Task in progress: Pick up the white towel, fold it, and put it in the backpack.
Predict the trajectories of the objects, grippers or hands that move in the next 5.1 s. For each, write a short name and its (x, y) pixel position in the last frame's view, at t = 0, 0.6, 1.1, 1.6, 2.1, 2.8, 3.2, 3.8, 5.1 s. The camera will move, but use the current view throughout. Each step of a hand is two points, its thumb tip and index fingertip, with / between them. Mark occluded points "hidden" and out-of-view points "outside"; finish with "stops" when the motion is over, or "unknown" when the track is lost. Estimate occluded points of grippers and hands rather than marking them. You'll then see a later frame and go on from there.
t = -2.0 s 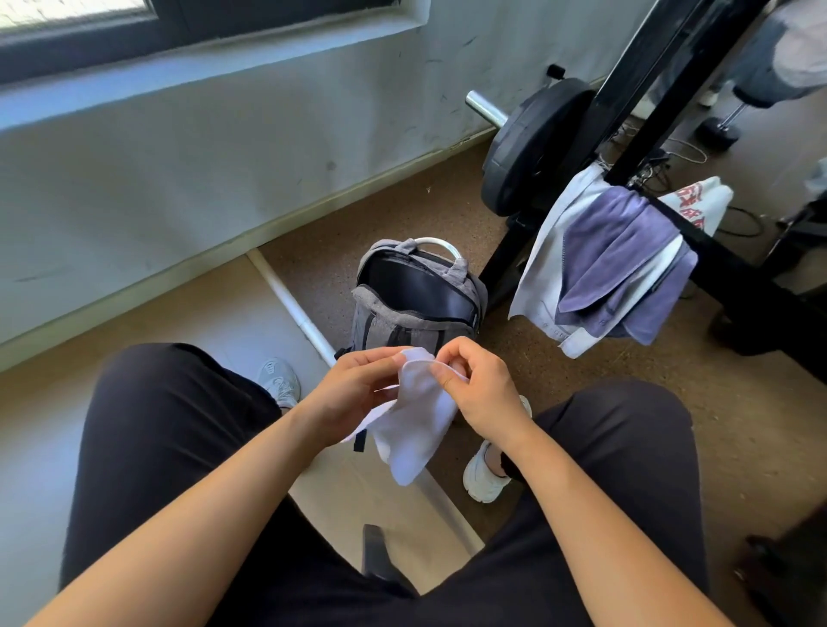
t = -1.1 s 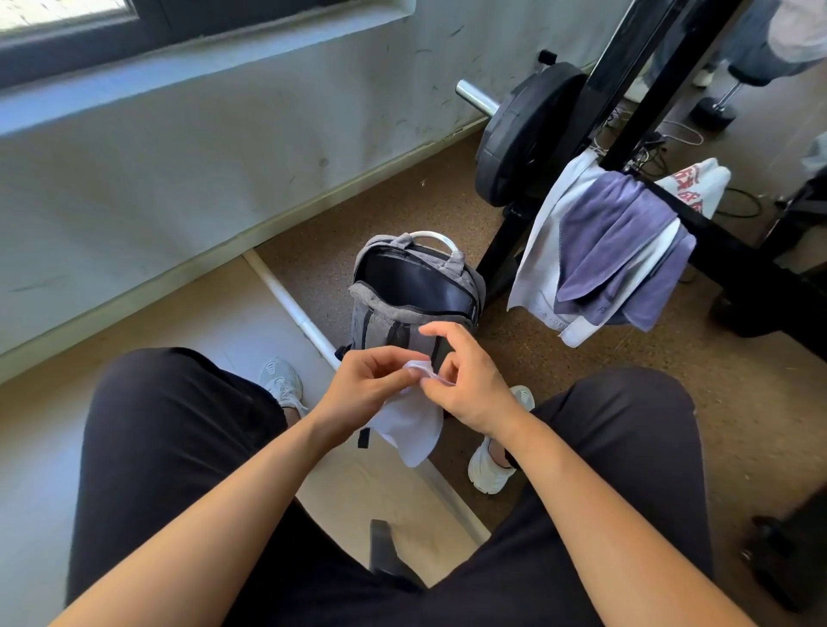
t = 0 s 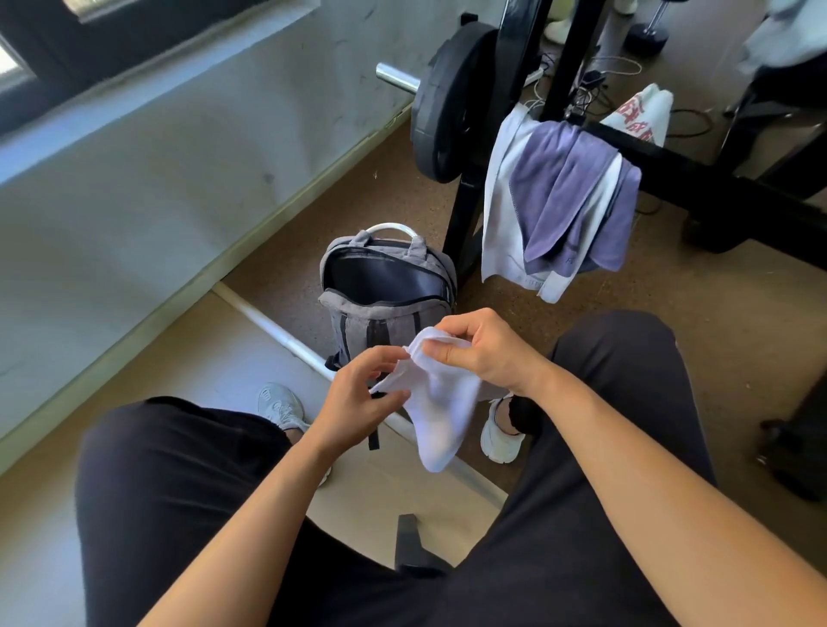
white towel: (439, 398) (449, 361) (451, 341) (390, 339) (380, 401) (409, 374) (407, 381) (404, 399) (382, 364)
left hand: (403, 391)/(409, 357) (409, 403)/(403, 406) (378, 376)/(375, 378) (283, 318)/(271, 301) (292, 339)/(295, 345) (319, 343)/(313, 363) (394, 359)/(391, 377) (374, 355)/(389, 365) (339, 320)/(356, 318)
right hand: (423, 344)/(416, 348) (455, 303)/(479, 327) (496, 277)/(515, 307) (493, 290)/(485, 290) (473, 336)/(482, 346) (472, 302)/(478, 317) (409, 351)/(414, 354) (406, 363)/(408, 358) (414, 386)/(405, 365)

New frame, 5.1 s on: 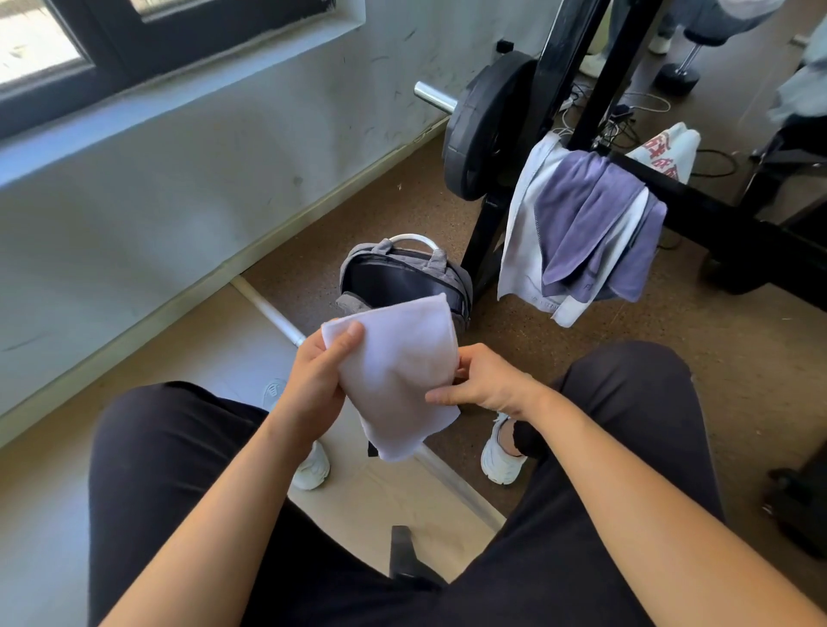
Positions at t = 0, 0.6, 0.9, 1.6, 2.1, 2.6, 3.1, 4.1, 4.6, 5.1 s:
white towel: (398, 370) (424, 383) (429, 381) (420, 380) (425, 384) (423, 358) (418, 360) (418, 378) (417, 344) (411, 245)
left hand: (362, 322)/(377, 323) (403, 363)/(411, 367) (401, 367)/(402, 372) (390, 397)/(389, 344) (392, 346)/(411, 360) (409, 388)/(412, 352) (404, 364)/(401, 340) (404, 386)/(404, 352) (403, 351)/(416, 301) (371, 303)/(375, 256)
right hand: (427, 395)/(419, 373) (446, 332)/(433, 333) (453, 335)/(443, 341) (443, 381)/(442, 332) (444, 340)/(432, 345) (465, 314)/(435, 321) (435, 366)/(429, 353) (439, 380)/(436, 345) (421, 367)/(427, 336) (403, 268)/(417, 237)

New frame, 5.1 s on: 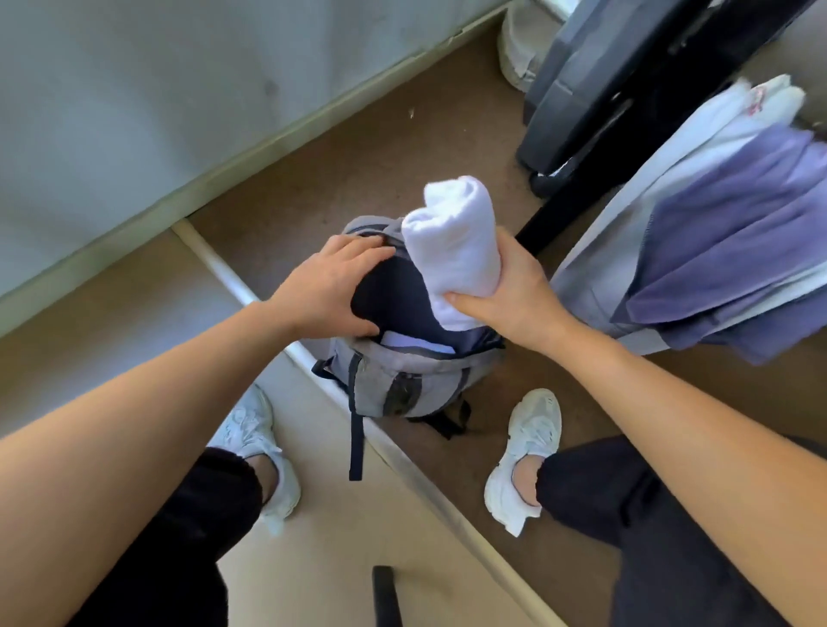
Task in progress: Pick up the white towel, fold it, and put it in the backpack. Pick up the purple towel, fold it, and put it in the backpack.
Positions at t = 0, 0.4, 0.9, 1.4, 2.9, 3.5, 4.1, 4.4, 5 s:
white towel: (454, 251) (394, 328) (407, 365) (405, 359) (518, 361) (518, 361) hidden hidden hidden
purple towel: (730, 233) (730, 233) (730, 233) (730, 233) (705, 220) (706, 212) (617, 185) (669, 287) (410, 483)
left hand: (378, 329)/(389, 249) (370, 380)/(383, 249) (375, 391)/(400, 261) (379, 393)/(404, 269) (696, 291)/(693, 286) (759, 222)/(716, 232) outside (800, 149)/outside (378, 456)/(382, 537)
right hand: (440, 292)/(465, 238) (415, 349)/(424, 323) (433, 390)/(431, 351) (414, 386)/(395, 364) (806, 252)/(811, 253) (817, 212)/outside (779, 214)/(762, 200) unknown

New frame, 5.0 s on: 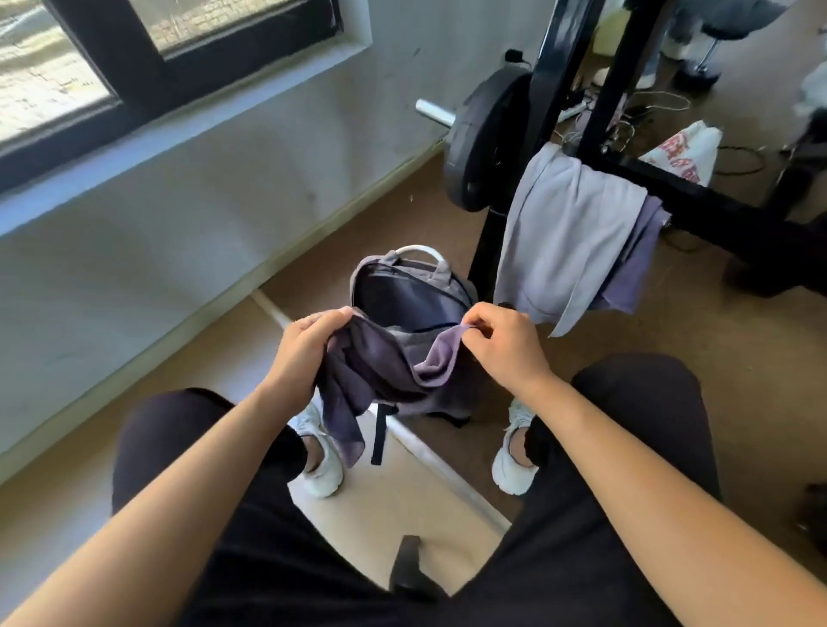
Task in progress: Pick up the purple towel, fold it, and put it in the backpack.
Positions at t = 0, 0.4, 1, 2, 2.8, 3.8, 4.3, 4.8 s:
purple towel: (385, 368) (432, 391) (454, 423) (436, 378) (408, 385) (401, 420) (404, 428) (408, 440)
left hand: (350, 312)/(349, 331) (347, 411)/(341, 429) (427, 406)/(430, 380) (365, 399)/(370, 413) (308, 352)/(308, 379) (401, 379)/(404, 375) (402, 383)/(411, 375) (405, 382)/(416, 371)
right hand: (466, 329)/(463, 336) (480, 322)/(501, 348) (410, 370)/(426, 377) (476, 311)/(492, 326) (504, 335)/(517, 357) (417, 381)/(408, 357) (419, 374)/(414, 366) (416, 378)/(410, 350)

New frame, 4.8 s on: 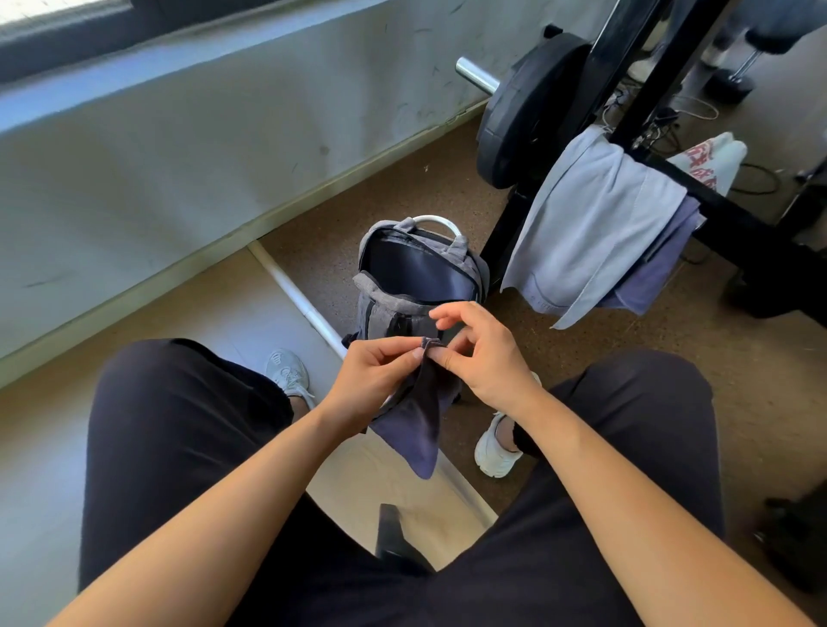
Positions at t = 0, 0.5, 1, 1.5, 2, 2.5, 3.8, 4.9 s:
purple towel: (416, 411) (431, 398) (467, 365) (480, 339) (421, 331) (407, 377) (427, 354) (432, 385)
left hand: (419, 352)/(430, 342) (414, 369)/(424, 372) (426, 400)/(419, 406) (387, 345)/(389, 344) (319, 294)/(318, 290) (312, 301)/(319, 297) (420, 348)/(413, 353) (406, 373)/(417, 356)
right hand: (432, 349)/(430, 320) (449, 340)/(445, 335) (499, 292)/(494, 292) (568, 279)/(565, 281) (526, 300)/(523, 300) (512, 328)/(514, 333) (437, 341)/(442, 339) (452, 347)/(444, 340)

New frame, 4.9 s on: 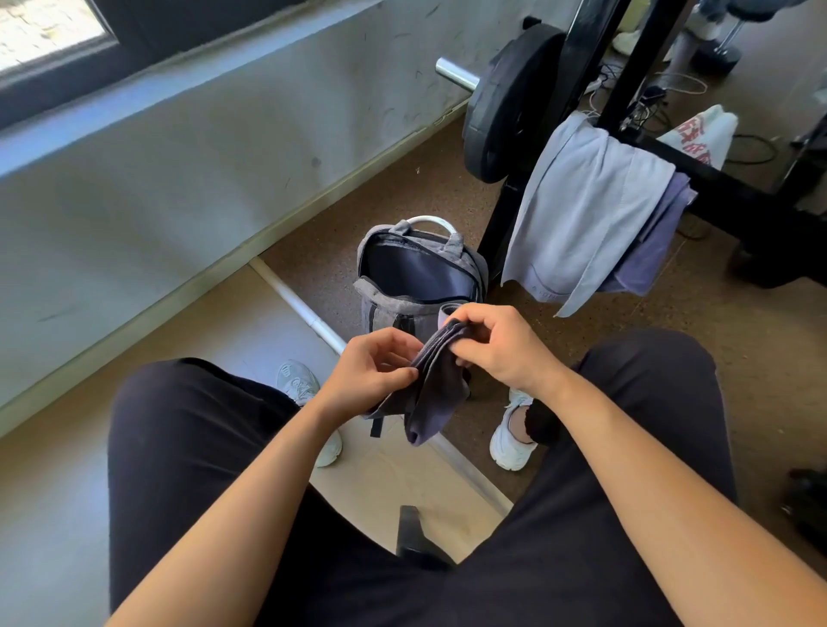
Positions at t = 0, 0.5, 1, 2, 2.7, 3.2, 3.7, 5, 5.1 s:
purple towel: (437, 381) (442, 364) (446, 361) (460, 332) (477, 327) (455, 333) (468, 342) (432, 348) (432, 351)
left hand: (410, 372)/(420, 354) (438, 367)/(440, 336) (437, 367)/(442, 339) (386, 384)/(403, 369) (388, 385)/(416, 365) (368, 319)/(380, 332) (389, 332)/(394, 343) (405, 312)/(440, 331) (413, 321)/(447, 331)
right hand: (453, 342)/(445, 336) (457, 332)/(451, 323) (465, 323)/(461, 317) (535, 283)/(531, 284) (559, 274)/(556, 276) (554, 272)/(561, 289) (558, 279)/(571, 300) (418, 350)/(428, 318) (424, 347)/(431, 320)

